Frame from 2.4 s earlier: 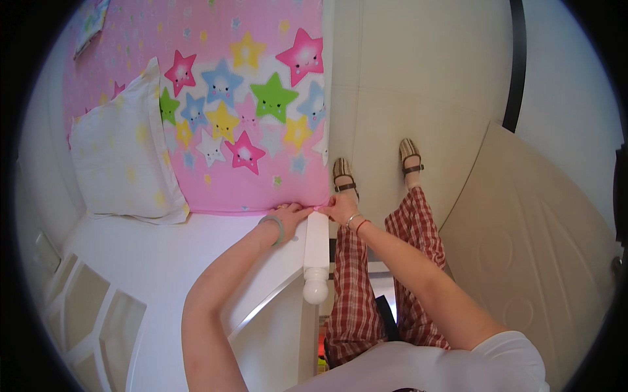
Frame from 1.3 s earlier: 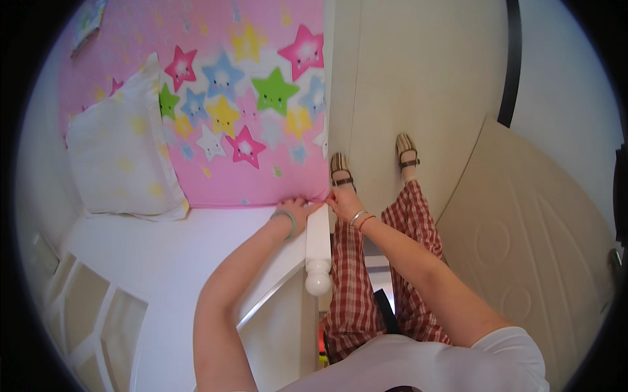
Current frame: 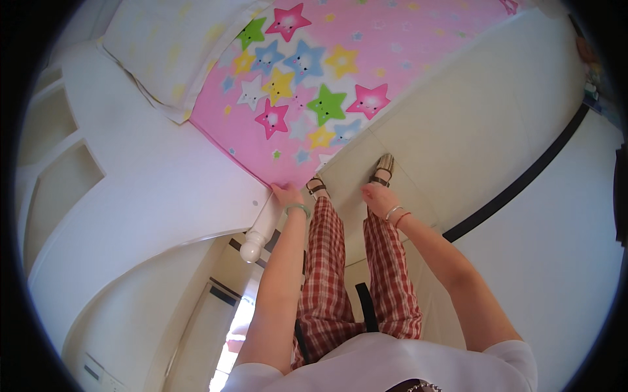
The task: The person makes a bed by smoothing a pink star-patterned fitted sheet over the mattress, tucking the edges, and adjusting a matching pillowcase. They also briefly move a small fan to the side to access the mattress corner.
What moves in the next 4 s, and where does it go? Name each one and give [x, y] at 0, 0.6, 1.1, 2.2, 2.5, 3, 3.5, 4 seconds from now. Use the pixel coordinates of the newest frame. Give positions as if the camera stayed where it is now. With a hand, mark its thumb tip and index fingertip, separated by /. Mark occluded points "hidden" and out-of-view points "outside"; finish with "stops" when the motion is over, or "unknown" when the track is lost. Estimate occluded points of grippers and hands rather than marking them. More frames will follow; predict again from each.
pink star-patterned fitted sheet: [314, 59] [322, 45] outside outside outside outside outside hidden
left hand: [289, 180]/[270, 178] [276, 176]/[269, 175] [277, 178]/[267, 177] [467, 113]/[473, 98] [497, 8]/outside [541, 69]/[540, 53] [529, 23]/[528, 10] [527, 24]/[528, 13]
right hand: [363, 194]/[362, 188] [363, 197]/[361, 193] [372, 173]/[367, 160] [487, 77]/[491, 55] outside [543, 54]/[542, 38] [532, 5]/outside outside

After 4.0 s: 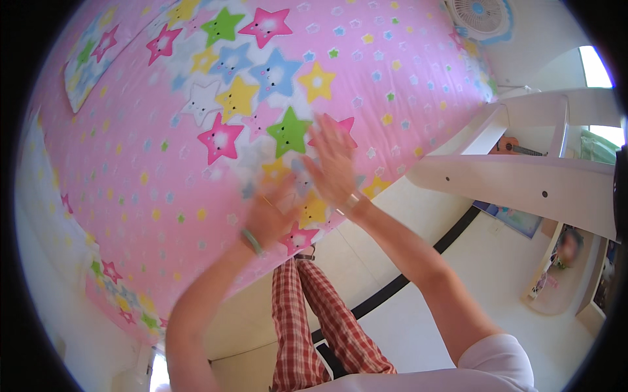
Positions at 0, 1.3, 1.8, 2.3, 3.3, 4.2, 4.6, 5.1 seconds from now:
pink star-patterned fitted sheet: [245, 122] [317, 12] [317, 12] [317, 12] [335, 26] [310, 44] [307, 40] [304, 54]
left hand: [297, 209]/[305, 186] [377, 257]/[379, 238] [498, 182]/[499, 165] [498, 148]/[495, 136] [478, 114]/[464, 106] [446, 101]/[441, 109] [448, 90]/[446, 96] [458, 96]/[456, 101]
right hand: [307, 156]/[313, 126] [421, 209]/[421, 198] [486, 169]/[477, 167] [479, 128]/[472, 126] [452, 95]/[448, 97] [455, 103]/[449, 103] [454, 105]/[448, 104] [443, 91]/[439, 84]

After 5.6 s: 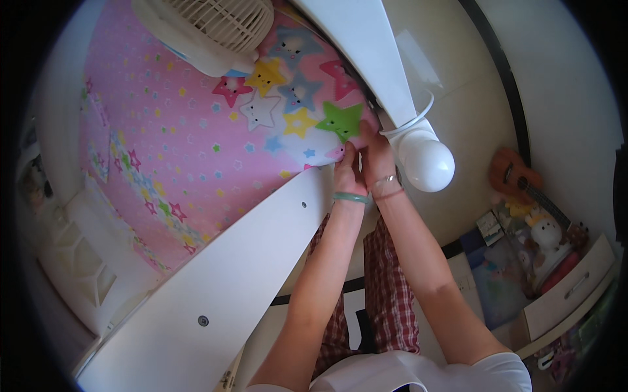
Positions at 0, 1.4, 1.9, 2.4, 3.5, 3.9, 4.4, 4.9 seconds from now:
pink star-patterned fitted sheet: [172, 152] [164, 151] [162, 141] [153, 128] [131, 216] stops
left hand: [348, 142]/[351, 136] [345, 154]/[327, 138] [374, 174]/[366, 151] [371, 195]/[362, 173] [357, 188]/[350, 167] [324, 263]/[324, 243] [275, 305]/[270, 293] [210, 274]/[197, 265]
right hand: [368, 128]/[363, 118] [305, 106]/[296, 78] [348, 117]/[356, 86] [352, 155]/[352, 129] [351, 146]/[353, 116] [338, 226]/[343, 191] [286, 286]/[276, 270] [210, 255]/[198, 237]

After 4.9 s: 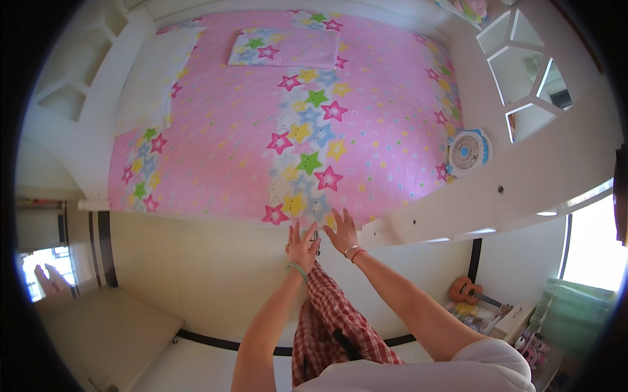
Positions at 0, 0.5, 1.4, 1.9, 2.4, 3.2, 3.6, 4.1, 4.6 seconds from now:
pink star-patterned fitted sheet: [289, 122] [289, 122] [305, 116] [325, 103] [346, 89] [402, 86] [412, 90] [409, 91] [412, 86]
left hand: [320, 241]/[316, 224] [299, 230]/[303, 214] [298, 107]/[301, 96] [308, 112]/[310, 99] [303, 113]/[305, 103] [363, 96]/[370, 93] [411, 89]/[419, 84] stops
right hand: [326, 227]/[335, 206] [324, 226]/[331, 204] [313, 110]/[317, 97] [315, 108]/[318, 91] [384, 107]/[386, 95] [427, 117]/[434, 111] [445, 116]/[454, 114] [451, 115]/[454, 120] [449, 101]/[452, 103]

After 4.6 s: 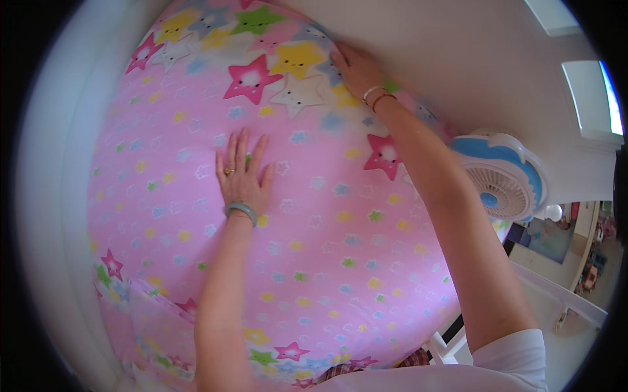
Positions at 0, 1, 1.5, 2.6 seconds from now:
pink star-patterned fitted sheet: [280, 240] [257, 229] [263, 221] [305, 269]
left hand: [267, 165]/[262, 136] [272, 168]/[267, 139] [278, 168]/[275, 139] [263, 157]/[261, 131]
right hand: [335, 55]/[339, 46] [283, 29]/[284, 17] [247, 29]/[243, 11] [374, 188]/[390, 158]

